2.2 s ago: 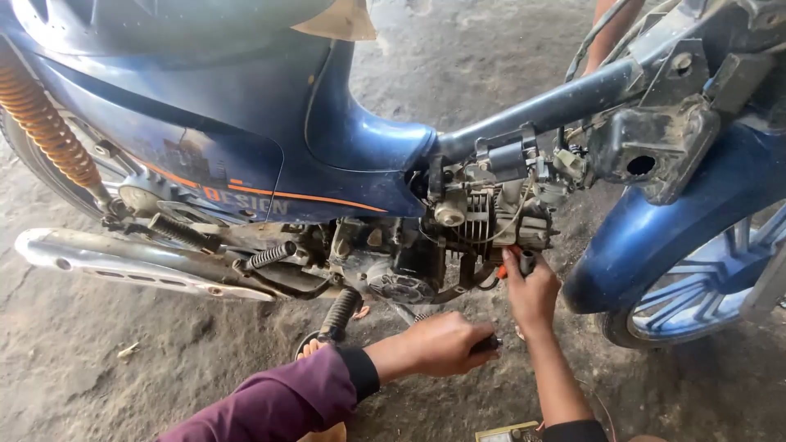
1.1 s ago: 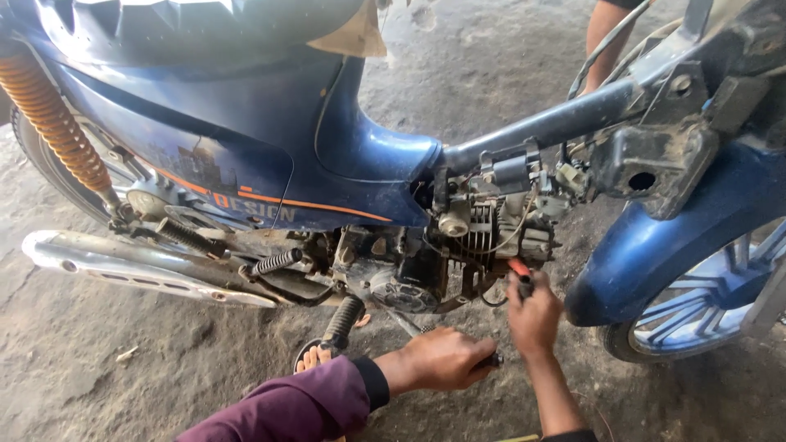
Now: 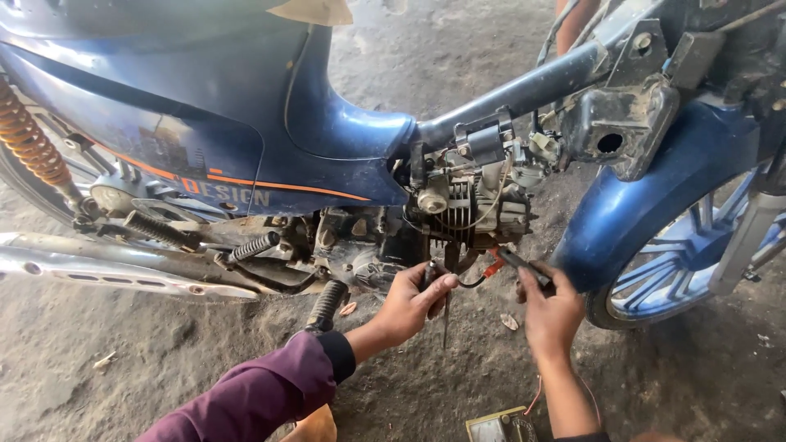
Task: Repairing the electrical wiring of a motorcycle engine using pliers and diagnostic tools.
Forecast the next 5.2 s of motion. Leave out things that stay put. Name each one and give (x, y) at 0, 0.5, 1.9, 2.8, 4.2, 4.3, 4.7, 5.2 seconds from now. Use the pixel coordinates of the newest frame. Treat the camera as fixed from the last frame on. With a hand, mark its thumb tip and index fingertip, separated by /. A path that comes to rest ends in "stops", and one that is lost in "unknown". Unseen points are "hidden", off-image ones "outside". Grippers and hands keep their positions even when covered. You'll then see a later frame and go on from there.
tubular spark plug socket wrench: (524, 268) (508, 248) (510, 251) stops
screwdriver with dark red handle: (446, 309) (446, 310) (492, 287) (471, 284) (468, 283) (469, 279) (477, 266) (483, 264)
left hand: (452, 277)/(453, 286) (450, 279)/(450, 289) (467, 293)/(476, 275) (456, 295)/(462, 278) (461, 297)/(462, 287) (462, 289)/(461, 283) (464, 280)/(459, 280) (461, 271)/(464, 274)
right hand: (521, 273)/(530, 270) (510, 262)/(516, 245) (537, 278)/(526, 280) (516, 270)/(503, 273) (493, 263)/(485, 272) (496, 261)/(486, 267) (500, 261)/(486, 263) (502, 259)/(489, 260)

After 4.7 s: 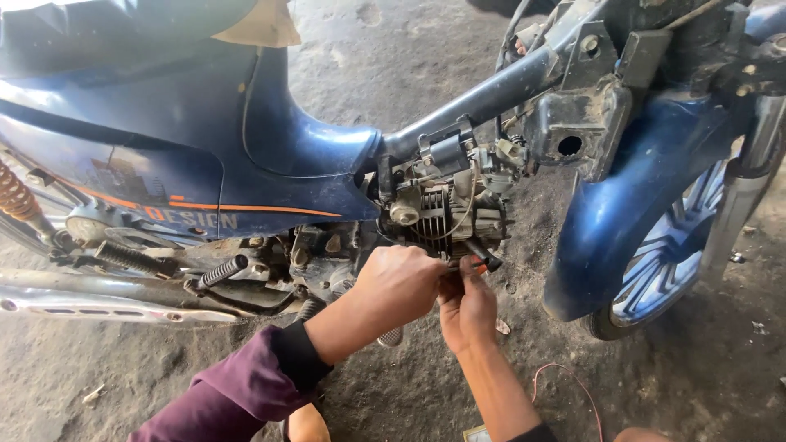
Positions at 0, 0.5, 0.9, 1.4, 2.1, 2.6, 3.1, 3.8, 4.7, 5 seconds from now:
screwdriver with dark red handle: (447, 269) (453, 266) (459, 266) (437, 284) (436, 288) (450, 272) hidden hidden hidden hidden
left hand: (432, 284)/(428, 284) (429, 275)/(433, 279) (443, 285)/(456, 272) (549, 257)/(546, 257) (511, 259)/(507, 235) (444, 296)/(422, 292) (439, 296)/(420, 291) (433, 293)/(425, 295) (460, 280)/(462, 269) (469, 292)/(465, 279)
right hand: (472, 263)/(458, 265) (473, 261)/(462, 262) (484, 260)/(472, 260) (475, 264)/(470, 258) (473, 262)/(468, 261) (508, 197)/(509, 246) (466, 198)/(478, 237) (450, 212)/(465, 257) (472, 252)/(476, 273) (469, 263)/(480, 266)

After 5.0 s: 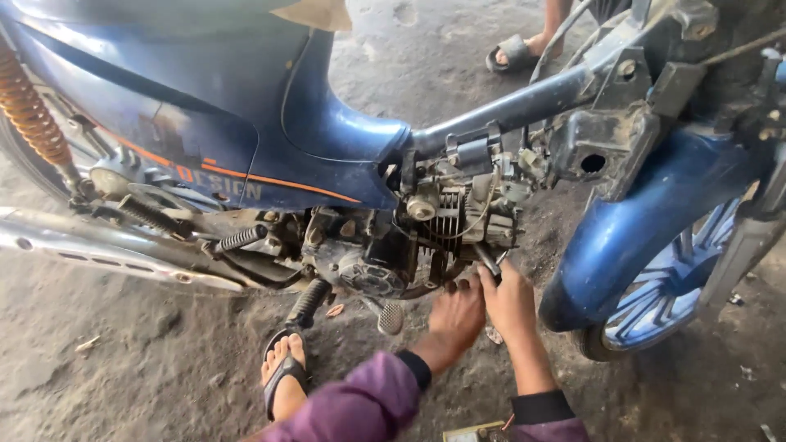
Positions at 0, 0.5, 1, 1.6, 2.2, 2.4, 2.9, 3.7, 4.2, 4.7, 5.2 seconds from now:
screwdriver with dark red handle: hidden (465, 322) (436, 374) (401, 397) stops
left hand: (476, 298)/(472, 286) (467, 327)/(461, 319) (427, 405)/(410, 403) (443, 358)/(419, 354) (436, 354)/(415, 353) (435, 353)/(414, 354) (441, 358)/(415, 354) (432, 355)/(421, 351) (436, 355)/(419, 352) (443, 369)/(416, 357) (434, 361)/(423, 352)
right hand: (479, 270)/(489, 275) (485, 266)/(496, 259) (503, 261)/(489, 266) (492, 266)/(495, 258) (482, 270)/(491, 248) (487, 268)/(490, 245) (487, 271)/(492, 248) (491, 268)/(499, 254) (487, 270)/(497, 251) (492, 273)/(501, 253) (496, 268)/(507, 258)

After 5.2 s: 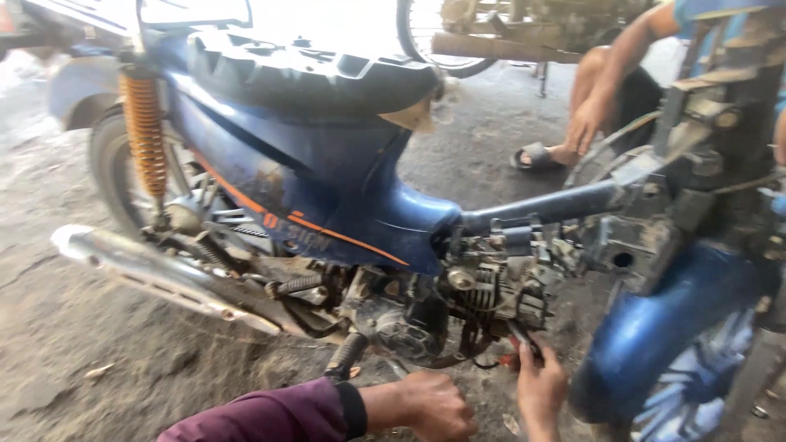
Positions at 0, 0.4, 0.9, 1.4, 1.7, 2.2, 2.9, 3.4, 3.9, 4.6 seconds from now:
tubular spark plug socket wrench: (523, 339) (518, 337) (521, 344) (526, 347) (535, 356) (535, 390) (509, 410) (499, 411) (480, 424) hidden
spark plug: hidden hidden hidden hidden hidden hidden (491, 395) (487, 397) (476, 400) (471, 399)
left hand: (464, 433)/(452, 422) (464, 438)/(448, 420) (467, 438)/(449, 420) (464, 438)/(450, 421) outside/(456, 428) (488, 372)/(487, 370) (488, 405)/(489, 392) (487, 397)/(487, 389) (477, 404)/(473, 401) (477, 409)/(471, 400)
right hand: (524, 347)/(534, 338) (526, 342)/(529, 336) (527, 348)/(531, 340) (545, 362)/(543, 350) (553, 369)/(546, 362) (556, 419)/(549, 402) outside/(520, 431) outside/(503, 424) outside/(470, 423) (530, 377)/(514, 383)

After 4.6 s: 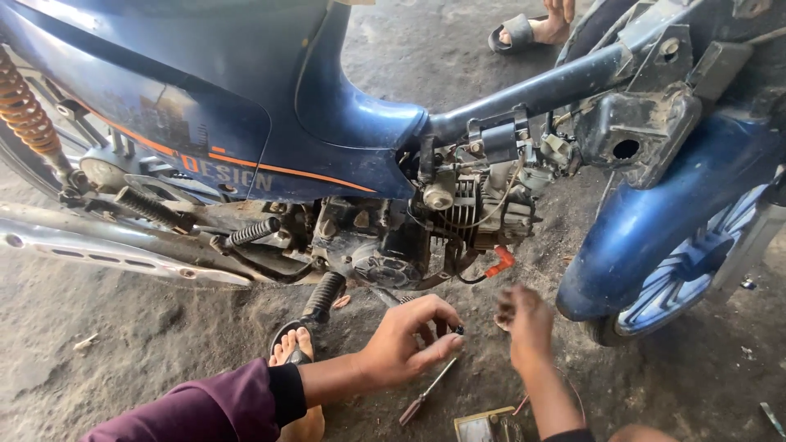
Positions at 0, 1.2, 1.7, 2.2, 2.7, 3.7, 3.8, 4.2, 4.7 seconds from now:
orange spark plug cap: (502, 262) (502, 290) (500, 290) (495, 293) (491, 293) (496, 288) (495, 286) (508, 283) (517, 266)
spark plug: (456, 329) (479, 260) (487, 272) (487, 282) (482, 285) (491, 274) (493, 273) (503, 263) (515, 250)
left hand: (462, 339)/(456, 329) (480, 266)/(480, 256) (488, 280)/(488, 266) (487, 285)/(487, 273) (477, 288)/(481, 275) (492, 278)/(487, 270) (489, 275)/(489, 264) (486, 291)/(484, 262) (487, 304)/(488, 290)
right hand: (519, 286)/(503, 295) (509, 300)/(510, 282) (506, 300)/(508, 281) (501, 302)/(501, 282) (496, 303)/(498, 283) (500, 297)/(504, 276) (501, 293)/(502, 276) (513, 288)/(512, 272) (523, 267)/(522, 257)

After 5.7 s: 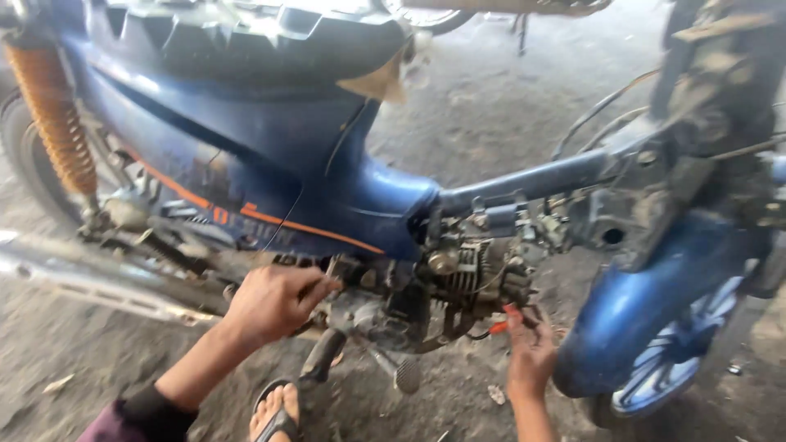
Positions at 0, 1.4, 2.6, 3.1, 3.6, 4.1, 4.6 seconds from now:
kick-start lever with ribbed grip: (264, 306) (251, 320) (277, 356) (250, 326) (293, 372) (292, 379) (285, 380)
left hand: (334, 287)/(319, 295) (249, 376)/(223, 372) (243, 386)/(245, 401) (242, 384)/(222, 378) (322, 414)/(298, 406) (335, 417)/(316, 419) (324, 416)/(310, 422)

